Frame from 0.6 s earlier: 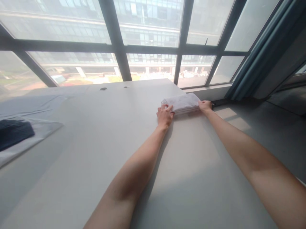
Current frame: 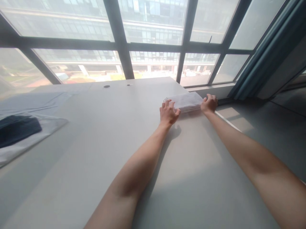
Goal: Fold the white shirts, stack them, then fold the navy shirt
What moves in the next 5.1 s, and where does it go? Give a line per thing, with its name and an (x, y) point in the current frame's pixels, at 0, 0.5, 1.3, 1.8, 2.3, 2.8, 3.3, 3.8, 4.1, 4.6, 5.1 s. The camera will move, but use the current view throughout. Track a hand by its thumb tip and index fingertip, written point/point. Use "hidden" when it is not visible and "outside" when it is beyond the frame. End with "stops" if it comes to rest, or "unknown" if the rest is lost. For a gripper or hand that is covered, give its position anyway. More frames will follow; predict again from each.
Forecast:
navy button-up shirt: (17, 129) (17, 129) (17, 129) (17, 129) (17, 129) (17, 129) (17, 129) (17, 129) (17, 129) (17, 129) outside
left hand: (178, 110)/(177, 105) (182, 114)/(182, 107) (115, 143)/(120, 131) (103, 169)/(111, 160) (103, 171)/(111, 161) (104, 171)/(111, 162) (104, 172)/(111, 164) (94, 175)/(103, 167) outside outside outside
right hand: (202, 99)/(203, 96) (202, 102)/(204, 101) (145, 131)/(143, 127) (119, 164)/(120, 156) (122, 165)/(121, 155) (123, 165)/(121, 158) stops

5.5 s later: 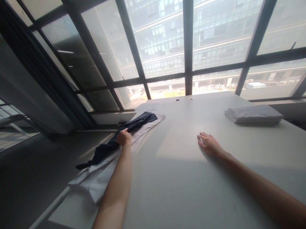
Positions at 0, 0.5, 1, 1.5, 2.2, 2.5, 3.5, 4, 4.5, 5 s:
navy button-up shirt: (120, 137) (123, 135) (148, 144) (151, 144) (153, 146) (169, 150) (181, 149) stops
left hand: (126, 132)/(127, 129) (136, 120)/(139, 116) (182, 139)/(185, 137) (173, 132)/(173, 131) (169, 138)/(170, 132) (185, 148)/(189, 141) (190, 149)/(191, 139) (181, 151)/(187, 143) (163, 146)/(169, 140) (171, 152)/(172, 142)
right hand: (200, 141)/(197, 137) (199, 142)/(197, 138) (199, 141)/(197, 137) (199, 141)/(197, 138) (199, 141)/(197, 138) (204, 135)/(200, 130) (215, 134)/(225, 131) (218, 132)/(227, 128) (217, 132)/(219, 135) (205, 141)/(210, 133)

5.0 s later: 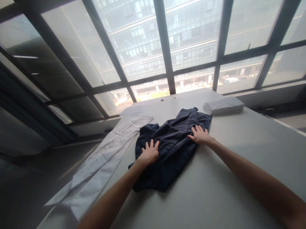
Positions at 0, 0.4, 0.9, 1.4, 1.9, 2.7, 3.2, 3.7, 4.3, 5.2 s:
navy button-up shirt: (170, 146) (171, 156) (169, 156) (173, 160) (177, 160) (183, 159) stops
left hand: (157, 151)/(159, 142) (167, 166)/(164, 156) (162, 143)/(164, 135) (161, 150)/(157, 142) (175, 151)/(175, 141) (180, 149)/(179, 139) unknown
right hand: (188, 135)/(192, 128) (189, 135)/(188, 127) (189, 135)/(188, 128) (190, 133)/(191, 124) (196, 125)/(196, 125) (218, 132)/(220, 136) (218, 146)/(220, 149) (258, 142)/(264, 148) (194, 146)/(193, 137) (191, 126)/(191, 122)

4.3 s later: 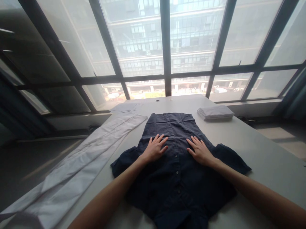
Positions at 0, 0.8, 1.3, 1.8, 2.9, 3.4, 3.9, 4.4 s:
navy button-up shirt: (177, 162) (177, 162) (182, 159) hidden (183, 156) (184, 156) (184, 158) (179, 155)
left hand: (168, 146)/(168, 138) (147, 132)/(148, 130) (152, 122)/(150, 122) unknown
right hand: (187, 149)/(186, 140) (185, 129)/(185, 125) (183, 130)/(183, 127) (183, 130)/(183, 127) (182, 131)/(182, 126) (180, 131)/(183, 126) stops

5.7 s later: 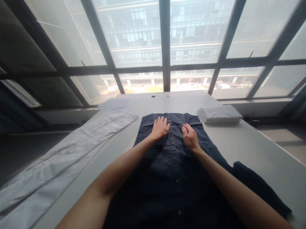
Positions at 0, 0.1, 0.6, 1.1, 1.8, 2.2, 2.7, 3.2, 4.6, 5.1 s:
left hand: (170, 124)/(167, 119) (165, 123)/(162, 119) (164, 125)/(160, 120) (158, 129)/(156, 123) (149, 152)/(148, 141) (148, 156)/(145, 144) unknown
right hand: (183, 126)/(181, 124) (186, 120)/(179, 121) (196, 109)/(190, 110) (190, 139)/(184, 134) (181, 150)/(182, 140) (185, 150)/(188, 141) (183, 148)/(185, 139) (188, 148)/(190, 140) stops

